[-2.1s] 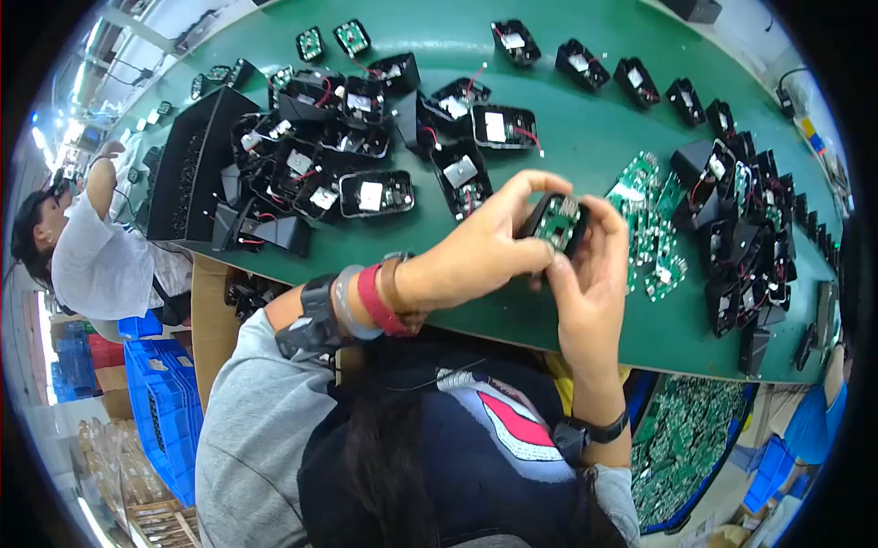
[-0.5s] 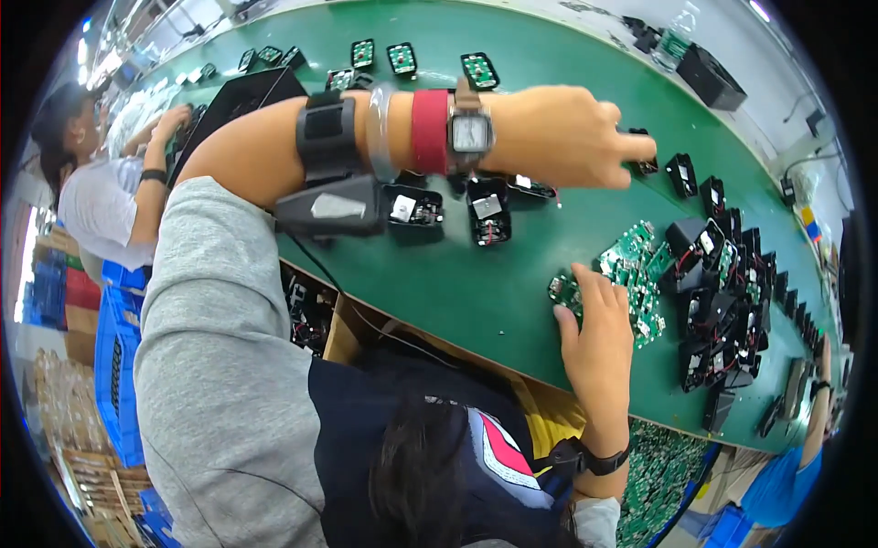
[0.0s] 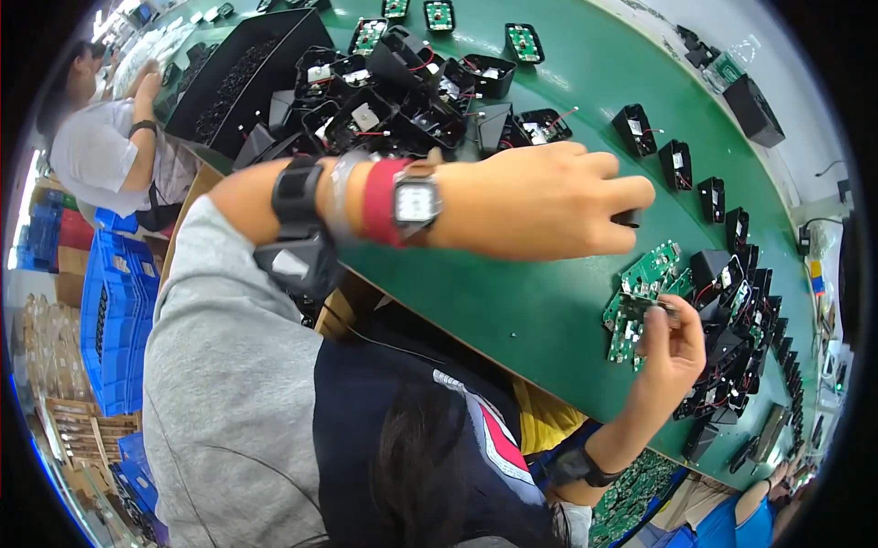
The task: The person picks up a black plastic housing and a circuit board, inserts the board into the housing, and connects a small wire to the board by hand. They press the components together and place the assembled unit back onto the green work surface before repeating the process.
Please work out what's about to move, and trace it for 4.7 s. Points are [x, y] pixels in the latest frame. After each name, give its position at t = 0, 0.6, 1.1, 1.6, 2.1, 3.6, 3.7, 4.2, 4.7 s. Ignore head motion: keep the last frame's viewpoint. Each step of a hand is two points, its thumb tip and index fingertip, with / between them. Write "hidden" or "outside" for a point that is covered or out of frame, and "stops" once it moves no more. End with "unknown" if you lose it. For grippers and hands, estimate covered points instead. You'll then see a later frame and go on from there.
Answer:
black plastic housing: [624, 216] [574, 215] [570, 230] [573, 251] [583, 241] [573, 242] [570, 244] [574, 264] [575, 251]
green circuit board: [648, 310] [601, 262] [592, 271] [595, 278] [606, 269] [583, 249] [585, 256] [577, 280] [581, 273]
left hand: [582, 233]/[593, 227] [576, 262]/[585, 250] [576, 271]/[576, 255] [576, 277]/[586, 263] [576, 300]/[627, 232] [569, 289]/[611, 231] [565, 294]/[609, 237] [568, 322]/[621, 265] [572, 306]/[608, 240]
right hand: [654, 313]/[659, 300] [628, 256]/[639, 225] [615, 268]/[629, 240] [613, 271]/[625, 244] [633, 291]/[645, 260] [598, 263]/[613, 251] [593, 276]/[609, 260] [587, 290]/[595, 275] [598, 292]/[605, 275]

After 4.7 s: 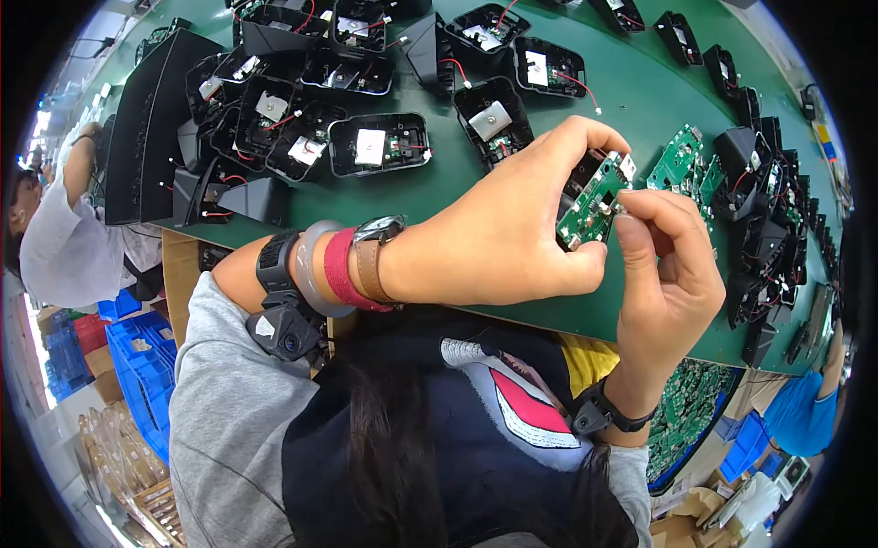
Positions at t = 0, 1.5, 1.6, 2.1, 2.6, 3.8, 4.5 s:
black plastic housing: [582, 185] [596, 187] [588, 179] [596, 194] [583, 203] [592, 183] outside
green circuit board: [595, 201] [609, 207] [608, 215] [590, 189] [601, 210] [610, 187] hidden
left hand: [595, 248]/[617, 150] [590, 244]/[640, 140] [588, 241]/[627, 127] [589, 226]/[626, 117] [612, 247]/[626, 168] [592, 209]/[623, 144] outside
right hand: [621, 219]/[626, 197] [610, 233]/[637, 170] [616, 231]/[639, 177] [612, 181]/[650, 144] [600, 210]/[619, 183] [586, 209]/[608, 157] [605, 276]/[608, 270]

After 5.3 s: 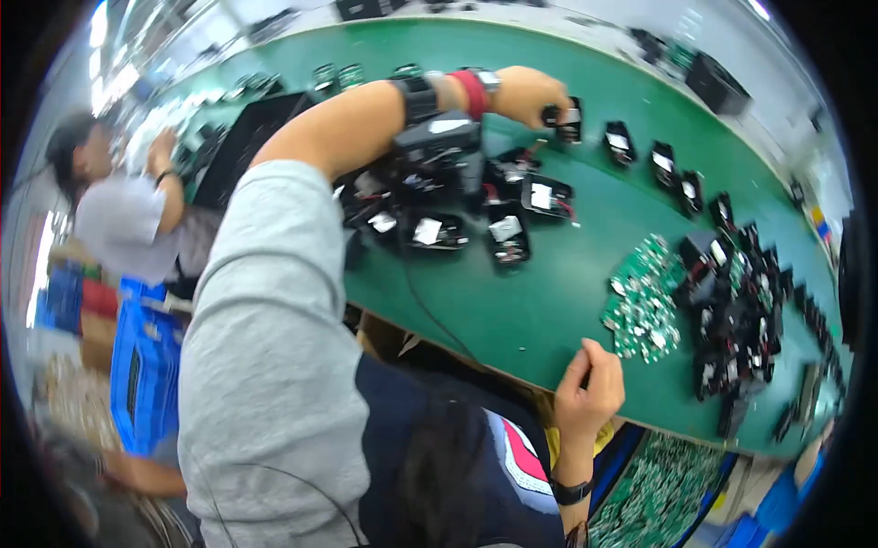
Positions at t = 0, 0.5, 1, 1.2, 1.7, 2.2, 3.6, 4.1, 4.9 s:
black plastic housing: [549, 115] [192, 243] hidden hidden hidden hidden hidden hidden hidden
black plastic housing: [568, 121] [206, 254] hidden hidden hidden hidden hidden hidden hidden
black plastic housing: [619, 142] [619, 142] [619, 142] [619, 142] [601, 140] hidden [546, 249] [543, 221] [543, 278]
green circuit board: hidden hidden hidden hidden hidden hidden [599, 235] [626, 277] [590, 276]
left hand: [535, 120]/[557, 116] [223, 251]/[207, 245] [244, 308]/[236, 305] [185, 193]/[164, 187] [579, 133]/[618, 132] [613, 166]/[652, 155] [572, 242]/[586, 231] [571, 226]/[581, 218] [587, 257]/[596, 268]
right hand: [586, 350]/[586, 342] [582, 342]/[581, 332] [573, 350]/[572, 344] [570, 349]/[569, 341] [566, 354]/[567, 344] [570, 356]/[571, 346] [559, 267]/[660, 205] [657, 266]/[632, 254] [629, 250]/[610, 244]

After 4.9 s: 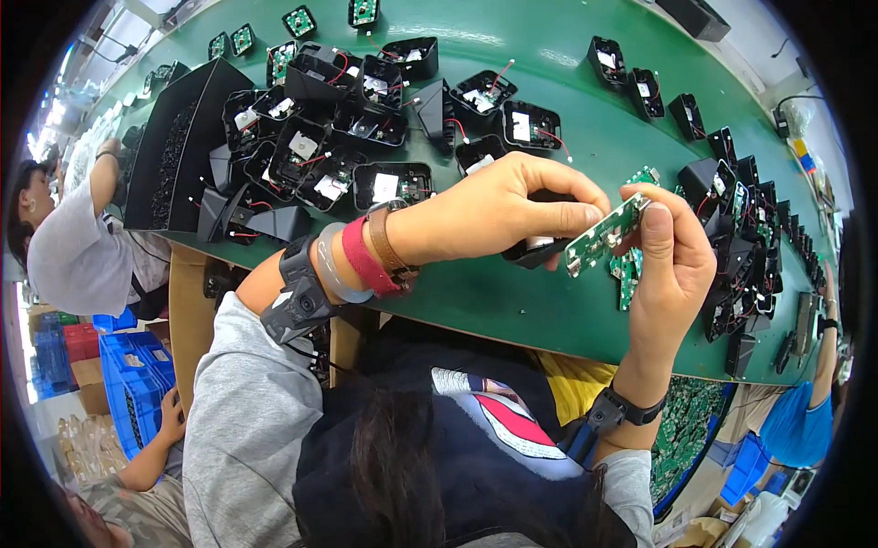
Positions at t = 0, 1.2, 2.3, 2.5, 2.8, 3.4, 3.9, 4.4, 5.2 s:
black plastic housing: [540, 233] [558, 252] [562, 208] [565, 214] [564, 210] [577, 225] [572, 220] [571, 218] outside
green circuit board: [605, 234] [576, 238] [572, 211] [574, 215] [570, 211] [587, 231] [582, 227] [573, 212] [488, 5]
left hand: [600, 212]/[608, 221] [593, 215]/[599, 165] [568, 248]/[595, 166] [559, 242]/[598, 168] [560, 242]/[600, 170] [595, 307]/[623, 174] [591, 297]/[616, 165] [576, 237]/[610, 181] [475, 3]/outside
right hand: [653, 204]/[625, 193] [612, 195]/[607, 185] [589, 230]/[600, 219] [596, 228]/[602, 216] [600, 220]/[611, 206] [591, 249]/[615, 185] [593, 211]/[599, 179] [585, 204]/[593, 171] [603, 294]/[609, 266]

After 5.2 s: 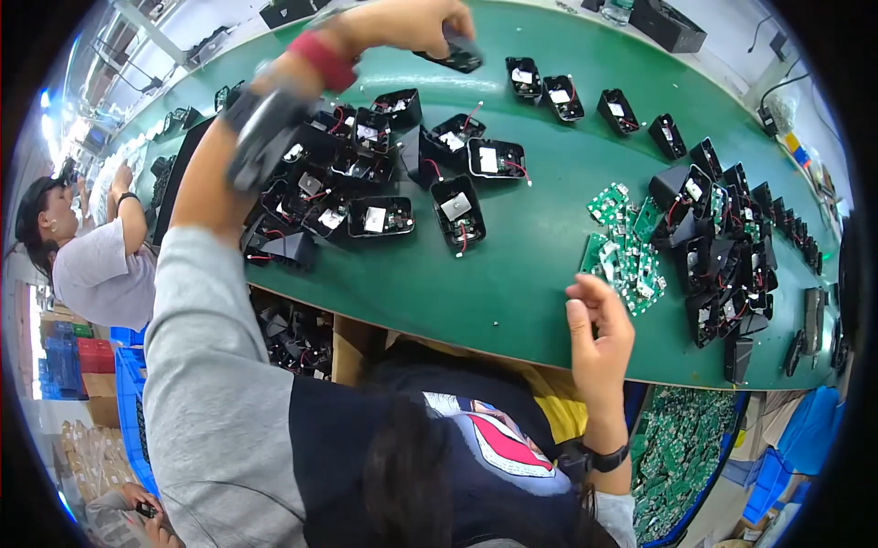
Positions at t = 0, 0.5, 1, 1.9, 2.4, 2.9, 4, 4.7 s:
black plastic housing: [453, 49] [435, 57] [419, 65] stops
green circuit board: [460, 58] [438, 60] [417, 63] stops
black plastic housing: [523, 78] [525, 83] [509, 20] [521, 209] [527, 232] [527, 246] [535, 235] [550, 248]
green circuit board: hidden hidden hidden [640, 202] [567, 202] [553, 218] [548, 209] [532, 219]
left hand: [450, 57]/[464, 39] [508, 79]/[538, 67] [524, 30]/[522, 27] [535, 179]/[544, 189] [544, 207]/[551, 212] [546, 230]/[563, 216] [540, 225]/[560, 174] [550, 251]/[565, 193]
right hand: [576, 304]/[580, 278] [572, 310]/[571, 299] [563, 319]/[564, 303] [627, 212]/[635, 181] [559, 220]/[568, 185] [534, 241]/[560, 186] [548, 237]/[566, 202] [565, 204]/[567, 175]

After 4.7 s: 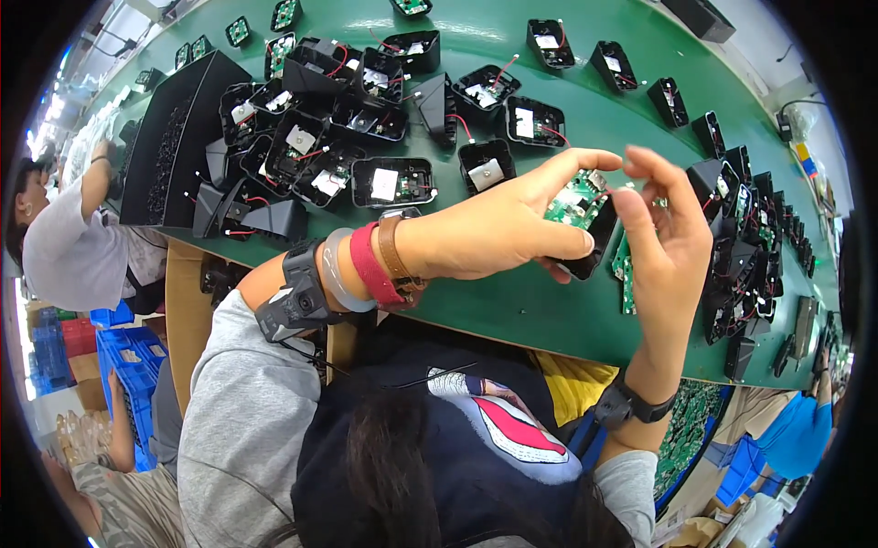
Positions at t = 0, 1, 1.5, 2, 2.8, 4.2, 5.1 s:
black plastic housing: [587, 233] [569, 224] [568, 229] [570, 253] [571, 226] [572, 208] [429, 8]
green circuit board: [578, 203] [584, 226] [582, 230] [583, 244] [583, 231] [575, 203] [429, 5]
left hand: [606, 250]/[611, 173] [584, 284]/[609, 192] [581, 277]/[613, 184] [575, 273]/[624, 188] [593, 300]/[607, 161] [581, 240]/[621, 164] outside
right hand: [618, 192]/[624, 158] [606, 234]/[607, 219] [602, 240]/[631, 200] [600, 250]/[626, 178] [601, 270]/[616, 214] [576, 243]/[616, 170] [603, 288]/[605, 282]

